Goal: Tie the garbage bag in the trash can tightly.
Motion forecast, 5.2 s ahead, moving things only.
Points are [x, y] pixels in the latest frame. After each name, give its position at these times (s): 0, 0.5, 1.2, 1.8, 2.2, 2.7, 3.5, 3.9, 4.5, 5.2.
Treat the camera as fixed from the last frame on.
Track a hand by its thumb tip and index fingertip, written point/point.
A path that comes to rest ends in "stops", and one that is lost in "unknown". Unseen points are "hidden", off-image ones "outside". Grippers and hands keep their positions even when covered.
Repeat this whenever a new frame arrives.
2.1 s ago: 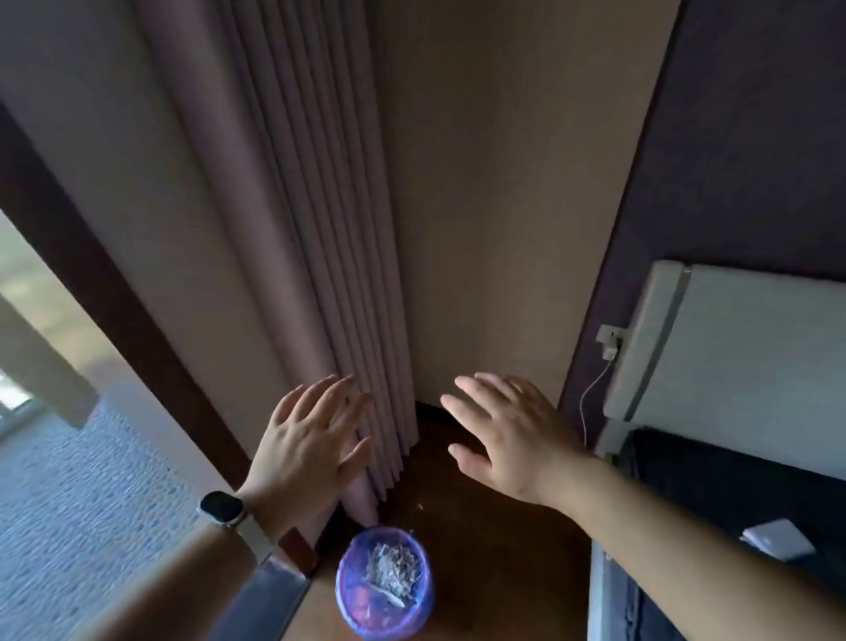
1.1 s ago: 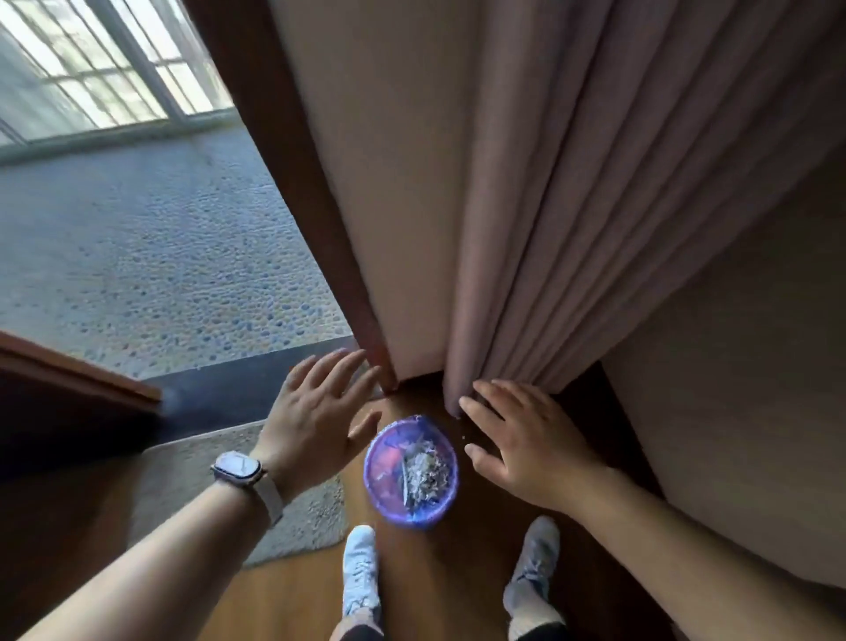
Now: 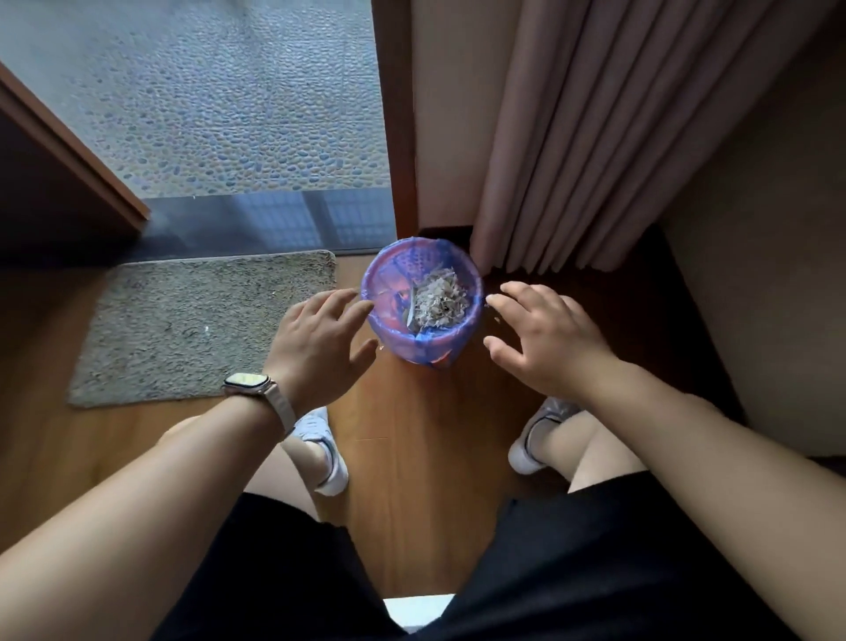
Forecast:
blue plastic garbage bag: [422, 299] [422, 299] [427, 297] [430, 292] [416, 297] [408, 291] [403, 305] [397, 305] [411, 318] [410, 317]
pink plastic trash basket: [422, 304] [422, 304] [426, 298] [431, 293] [416, 295] [407, 289] [403, 297] [395, 297] [405, 306] [405, 302]
left hand: [375, 343]/[365, 307] [396, 335]/[385, 334] [413, 337]/[416, 349] [400, 313]/[390, 308] [386, 308]/[381, 311] [397, 302]/[393, 302] [378, 322]/[374, 325] [380, 311]/[375, 316] [374, 310]/[373, 313] [380, 302]/[377, 308]
right hand: [489, 343]/[496, 299] [474, 301]/[482, 280] [475, 333]/[476, 311] [439, 353]/[452, 345] [431, 347]/[443, 341] [411, 319]/[415, 321] [464, 296]/[468, 305] [433, 294]/[439, 299] [469, 307]/[473, 305] [467, 301]/[467, 303]

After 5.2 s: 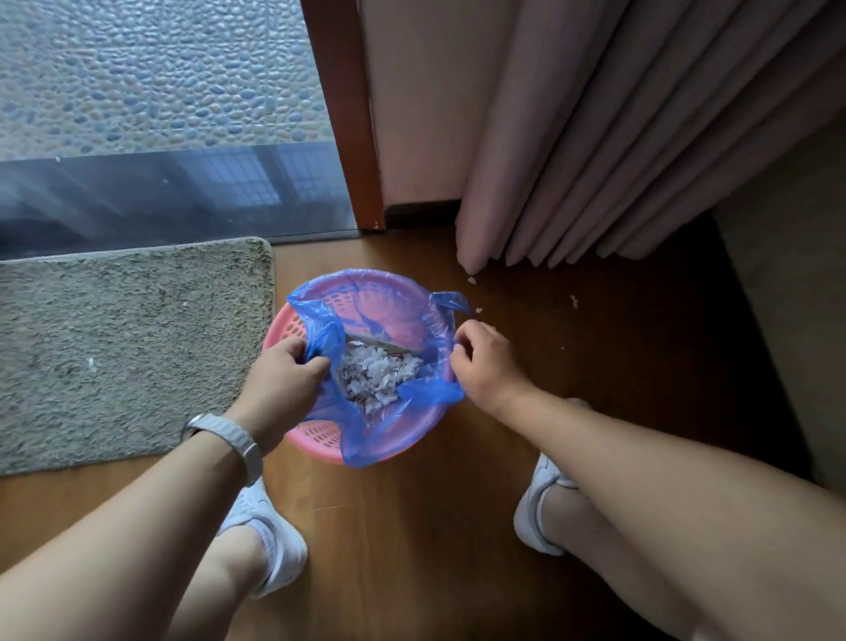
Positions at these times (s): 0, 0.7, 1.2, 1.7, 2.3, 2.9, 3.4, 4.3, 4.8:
blue plastic garbage bag: [374, 366] [387, 372] [385, 370] [380, 373] [372, 378] [370, 330] [391, 323] [357, 326] [375, 327]
pink plastic trash basket: [361, 367] [372, 381] stops
left hand: [322, 361]/[317, 370] [318, 366]/[320, 367] [320, 364]/[319, 370] [305, 357]/[307, 361] [306, 309]/[296, 326] [323, 243]/[321, 228] [400, 265]/[381, 241] [311, 210]/[303, 204] [338, 231]/[347, 213]
right hand: [461, 348]/[461, 350] [475, 336]/[480, 315] [460, 304]/[466, 313] [420, 295]/[420, 299] [424, 306]/[406, 297] [404, 291]/[376, 252] [399, 237]/[409, 259] [348, 300]/[353, 270] [419, 240]/[401, 231]

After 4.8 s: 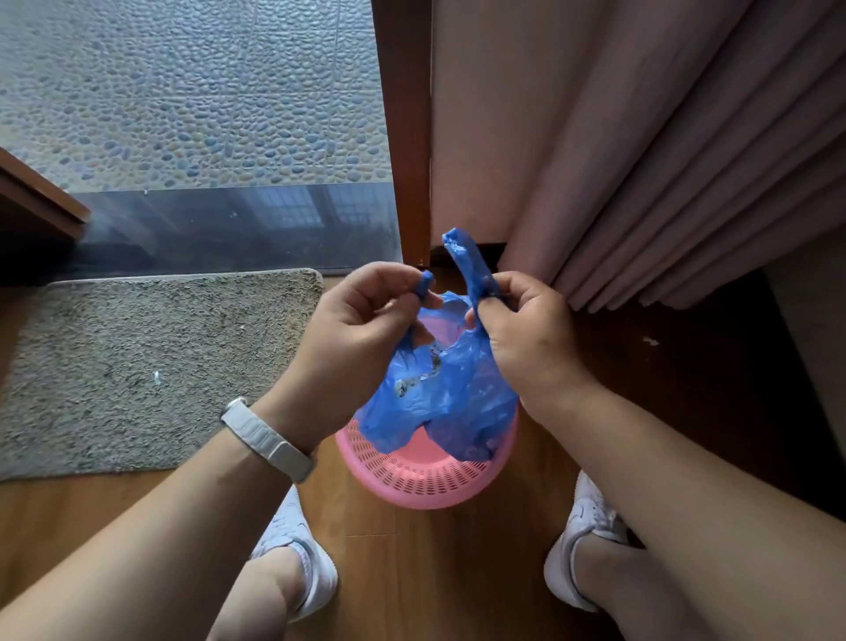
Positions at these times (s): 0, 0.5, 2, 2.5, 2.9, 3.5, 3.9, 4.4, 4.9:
blue plastic garbage bag: [439, 382] [428, 412] [460, 392] [464, 413] [452, 409] [452, 419] [458, 420] [459, 380] [456, 397]
left hand: [416, 299]/[426, 285] [418, 318]/[448, 271] [444, 346]/[439, 300] [432, 350]/[437, 311] [444, 344]/[422, 319] [438, 345]/[424, 321] [443, 338]/[427, 320] [430, 305]/[438, 305] [384, 291]/[395, 303]
right hand: [479, 301]/[465, 294] [405, 350]/[398, 358] [450, 291]/[474, 277] [456, 293]/[450, 291] [445, 312]/[459, 356] [453, 362]/[436, 359] [444, 358]/[450, 320] [467, 303]/[459, 292] [449, 309]/[440, 308]

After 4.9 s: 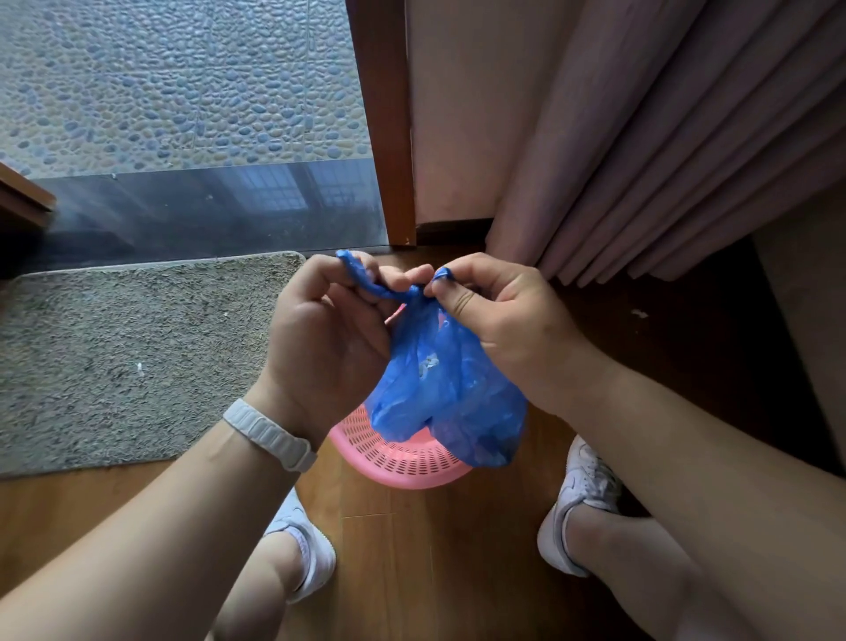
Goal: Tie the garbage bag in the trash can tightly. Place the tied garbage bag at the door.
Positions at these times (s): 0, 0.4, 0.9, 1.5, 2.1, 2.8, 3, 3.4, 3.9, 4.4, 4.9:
blue plastic garbage bag: [442, 377] [431, 354] [418, 342] [445, 378] [409, 336] [369, 274] [336, 201] hidden hidden hidden hidden
left hand: [362, 268]/[373, 280] [345, 269]/[337, 282] [318, 280]/[311, 286] [437, 295]/[449, 286] [424, 281]/[415, 281] [339, 155]/[338, 150] [321, 61]/[314, 49] unknown
right hand: [432, 285]/[422, 284] [458, 246]/[451, 261] [525, 249]/[523, 264] [427, 267]/[418, 273] [391, 344]/[401, 289] [387, 263]/[393, 255] [372, 221]/[379, 208] outside unknown

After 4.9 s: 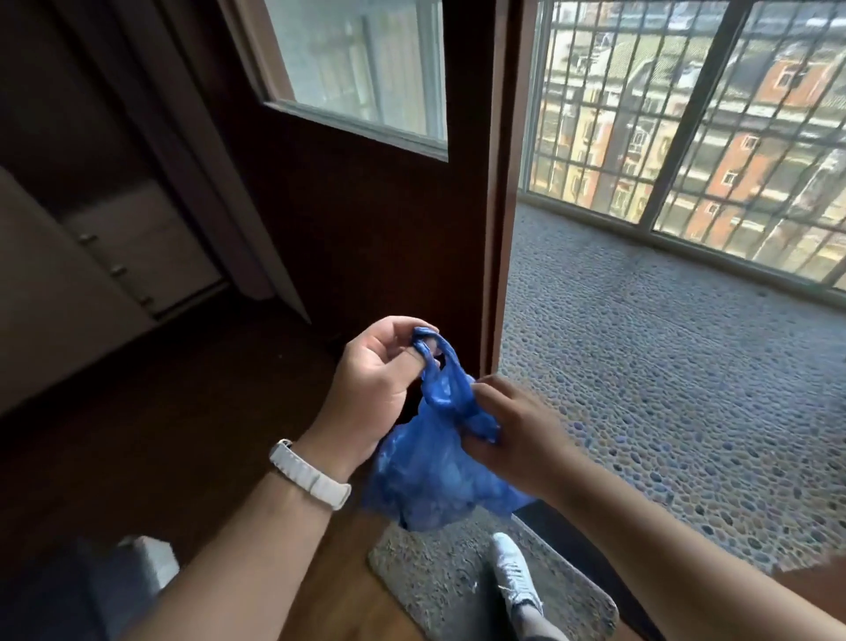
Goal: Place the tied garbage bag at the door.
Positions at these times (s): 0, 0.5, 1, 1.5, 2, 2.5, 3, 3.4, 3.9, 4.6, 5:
blue plastic garbage bag: [434, 456] [402, 291] [269, 279] [112, 249] [52, 229] outside outside outside outside outside outside
left hand: [428, 346]/[437, 333] [364, 229]/[365, 224] [217, 230]/[217, 212] [66, 203]/[60, 192] outside outside outside outside outside outside outside
right hand: [462, 432]/[469, 411] [408, 290]/[402, 269] [280, 274]/[273, 260] [135, 244]/[135, 235] [67, 227]/[65, 222] outside outside outside outside outside outside

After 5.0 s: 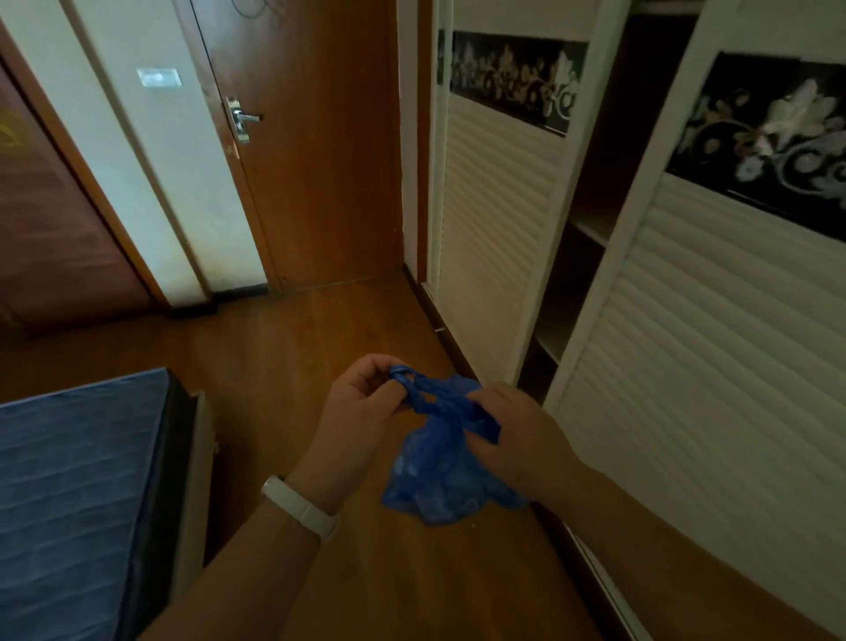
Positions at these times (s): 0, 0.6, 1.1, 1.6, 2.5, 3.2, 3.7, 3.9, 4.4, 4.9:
blue plastic garbage bag: [443, 456] [365, 309] [346, 224] [276, 200] [227, 174] [216, 160] [195, 170] [192, 178] [207, 230] [226, 270]
left hand: [403, 380]/[413, 376] [335, 260]/[342, 253] [319, 191]/[327, 176] [253, 172]/[257, 160] [214, 153]/[217, 144] [207, 138]/[208, 130] [182, 156]/[181, 150] [180, 169]/[180, 163] [198, 227]/[195, 222] [217, 269]/[216, 265]
right hand: [466, 427]/[464, 408] [377, 292]/[376, 287] [354, 222]/[352, 218] [285, 198]/[286, 195] [240, 180]/[239, 178] [226, 168]/[226, 165] [205, 177]/[203, 173] [202, 185]/[200, 181] [216, 236]/[212, 234] [233, 272]/[230, 272]

